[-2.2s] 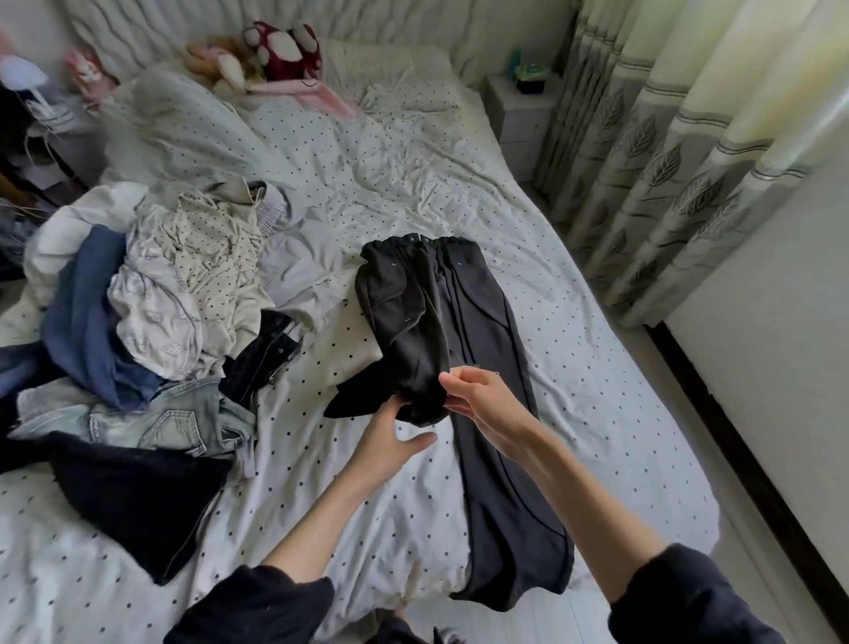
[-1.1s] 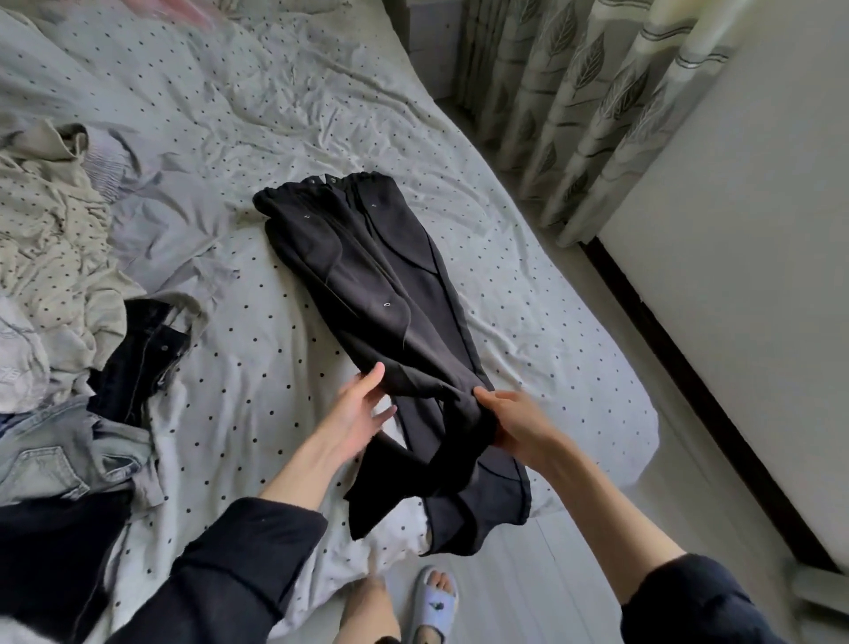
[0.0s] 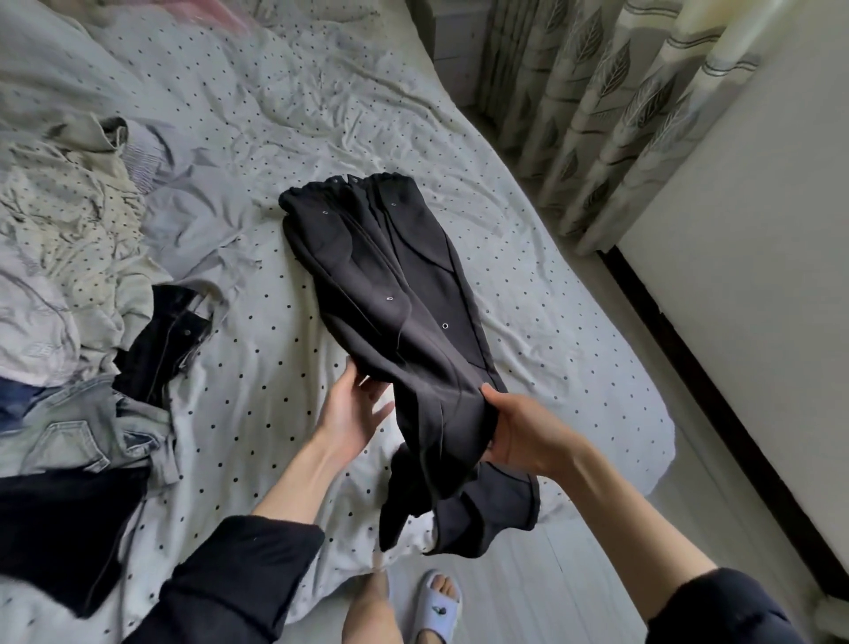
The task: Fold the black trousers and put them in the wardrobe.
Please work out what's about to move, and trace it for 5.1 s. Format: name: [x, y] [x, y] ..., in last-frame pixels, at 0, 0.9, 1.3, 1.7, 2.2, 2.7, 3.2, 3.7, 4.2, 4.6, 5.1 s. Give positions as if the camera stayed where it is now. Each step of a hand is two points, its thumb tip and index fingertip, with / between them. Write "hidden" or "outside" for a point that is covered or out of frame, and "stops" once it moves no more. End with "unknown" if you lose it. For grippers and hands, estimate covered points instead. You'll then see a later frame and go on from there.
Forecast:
black trousers: [414, 332] [401, 354] [402, 345] [378, 359] [388, 367] [386, 352] [386, 352] [394, 346] [405, 343] [426, 342] [420, 337]
left hand: [362, 359]/[383, 353] [357, 447]/[363, 446] [332, 509]/[331, 494] [250, 530]/[255, 542] [331, 642]/[336, 624] outside [283, 490]/[283, 474] [298, 393]/[302, 394] [340, 364]/[332, 322] [453, 346]/[447, 306] [488, 358]/[478, 317]
right hand: [471, 387]/[441, 399] [400, 491]/[402, 495] [394, 493]/[406, 456] [386, 515]/[405, 543] [408, 610]/[411, 606] outside/[449, 613] [389, 506]/[389, 491] [300, 473]/[336, 454] [385, 500]/[388, 479] [502, 482]/[497, 474] [521, 488]/[522, 488]

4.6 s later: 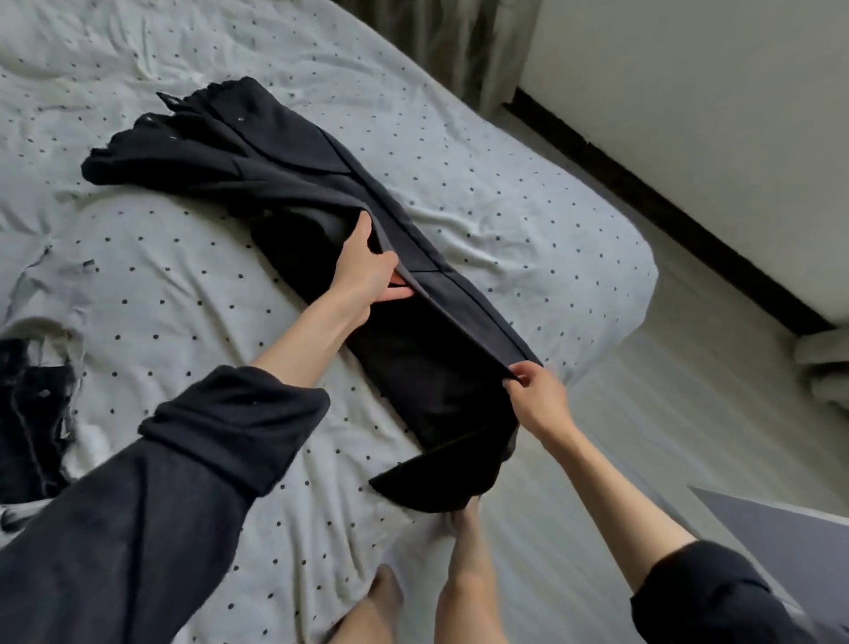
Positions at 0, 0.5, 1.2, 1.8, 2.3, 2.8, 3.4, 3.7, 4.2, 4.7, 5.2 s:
black trousers: [365, 272] [361, 267] [358, 257] [332, 248] [300, 222] [324, 214] [329, 224] [320, 226] [340, 229] [360, 256] [376, 263]
left hand: [391, 256]/[362, 212] [438, 255]/[407, 215] [268, 202]/[255, 194] [143, 126]/[133, 119] [104, 115]/[91, 98] [217, 92]/[221, 85] [203, 174]/[185, 176] [174, 172]/[168, 180] [270, 200]/[231, 213] [295, 276]/[292, 287] [424, 400]/[412, 398]
right hand: [509, 378]/[500, 373] [529, 374]/[529, 373] [425, 236]/[429, 224] [254, 136]/[256, 150] [219, 139]/[208, 147] [306, 102]/[315, 115] [319, 100]/[312, 101] [317, 112]/[317, 123] [374, 179]/[404, 177] [442, 271]/[461, 286] [506, 341]/[521, 341]

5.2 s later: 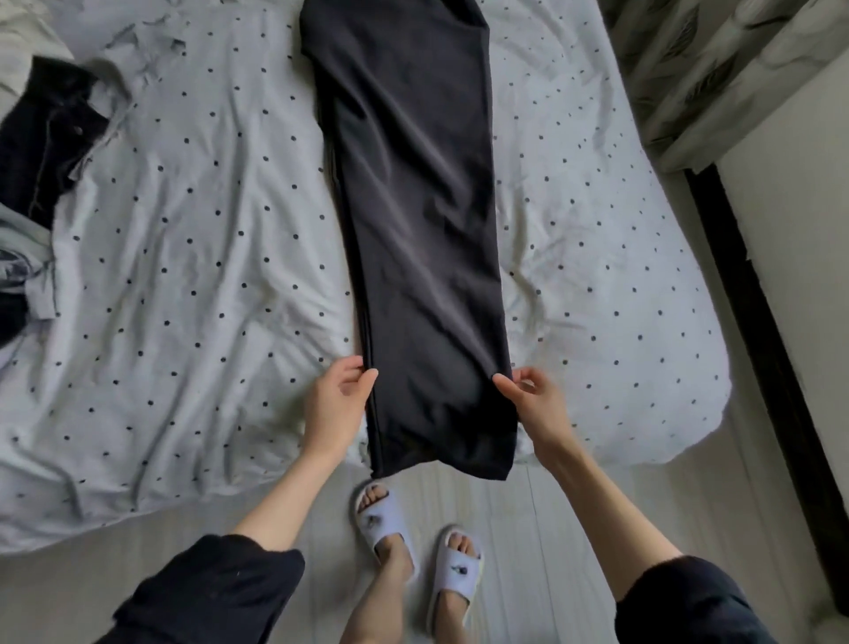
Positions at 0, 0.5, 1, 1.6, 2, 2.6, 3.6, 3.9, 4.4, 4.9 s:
black trousers: [422, 212] [431, 291] [444, 333] [423, 215] [423, 239] [442, 279] [436, 164] [437, 177] [463, 196] [466, 151]
left hand: [372, 370]/[365, 361] [391, 506]/[387, 517] [395, 609]/[396, 605] [318, 327]/[351, 350] [374, 425]/[375, 427] [385, 542]/[378, 538] [387, 359]/[367, 382] [404, 358]/[390, 375] [411, 402]/[398, 406] [367, 208]/[384, 223]
right hand: [493, 375]/[507, 385] [501, 487]/[500, 491] [553, 572]/[556, 586] [548, 324]/[534, 344] [505, 407]/[501, 417] [547, 501]/[556, 517] [530, 338]/[541, 361] [512, 347]/[517, 356] [561, 393]/[570, 391] [596, 178]/[596, 198]

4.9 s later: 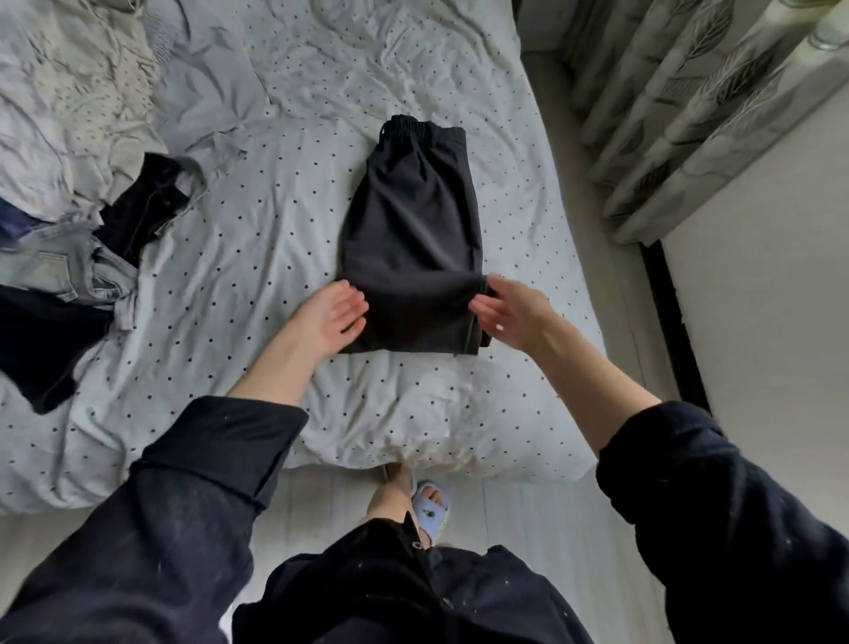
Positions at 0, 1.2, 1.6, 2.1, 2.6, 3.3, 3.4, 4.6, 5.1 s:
black trousers: [415, 252] [427, 273] [432, 258] [425, 221] [427, 231] [432, 231] [431, 232] [418, 242] [571, 281]
left hand: [352, 283]/[361, 292] [359, 365]/[354, 359] [366, 289]/[360, 285] [367, 157]/[372, 160] [409, 228]/[404, 197] [433, 200]/[429, 187] [429, 200]/[421, 193] [384, 204]/[374, 211] [541, 206]/[534, 212]
right hand: [484, 279]/[483, 290] [481, 367]/[491, 367] [503, 313]/[512, 311] [505, 181]/[500, 177] [442, 238]/[456, 215] [489, 273]/[492, 283] [480, 275]/[477, 294] [473, 231]/[477, 238] [676, 285]/[676, 291]

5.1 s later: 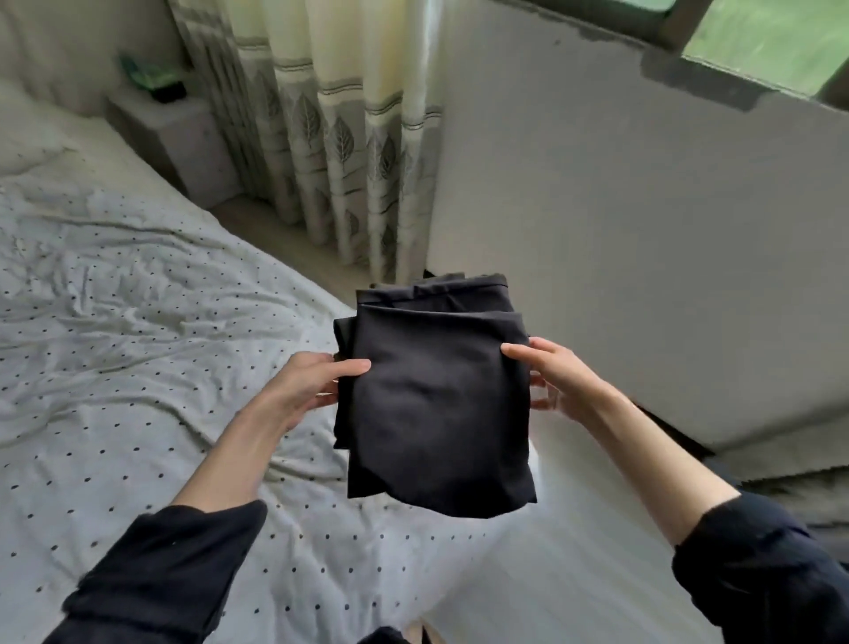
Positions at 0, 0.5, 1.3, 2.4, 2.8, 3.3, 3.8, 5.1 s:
black trousers: [435, 396] outside hidden hidden hidden hidden hidden hidden
left hand: [369, 365]/[366, 370] outside unknown
right hand: [498, 347]/[501, 349] outside unknown

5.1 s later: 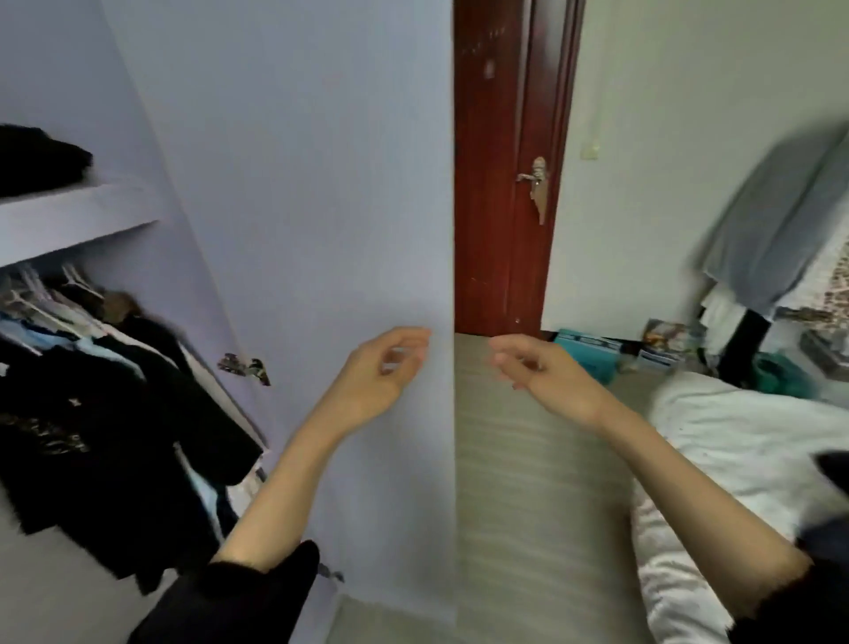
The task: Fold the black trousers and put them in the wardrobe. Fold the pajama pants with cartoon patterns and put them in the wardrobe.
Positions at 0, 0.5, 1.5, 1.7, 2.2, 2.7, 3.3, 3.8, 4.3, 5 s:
left hand: [421, 353]/[435, 336] outside outside outside outside outside unknown
right hand: [493, 359]/[481, 346] outside outside outside outside outside unknown

